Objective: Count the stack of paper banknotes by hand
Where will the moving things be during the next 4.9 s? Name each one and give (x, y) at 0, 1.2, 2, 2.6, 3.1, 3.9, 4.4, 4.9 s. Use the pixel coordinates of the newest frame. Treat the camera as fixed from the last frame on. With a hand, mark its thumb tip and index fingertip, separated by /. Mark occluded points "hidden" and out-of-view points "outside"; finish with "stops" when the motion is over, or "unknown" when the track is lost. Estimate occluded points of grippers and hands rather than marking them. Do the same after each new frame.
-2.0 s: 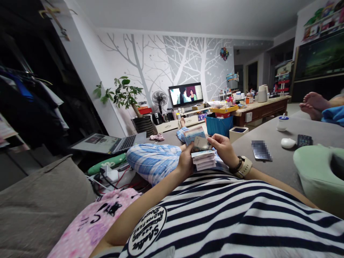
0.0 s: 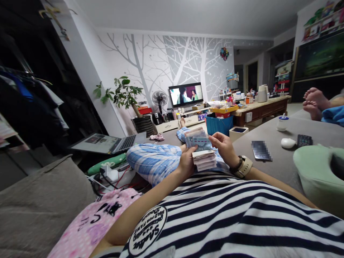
left hand: (198, 145)/(201, 142) (194, 142)/(201, 140) (195, 142)/(201, 141) (198, 144)/(199, 141) (195, 140)/(201, 138) (195, 140)/(201, 138) (194, 139)/(202, 138) (196, 142)/(199, 139)

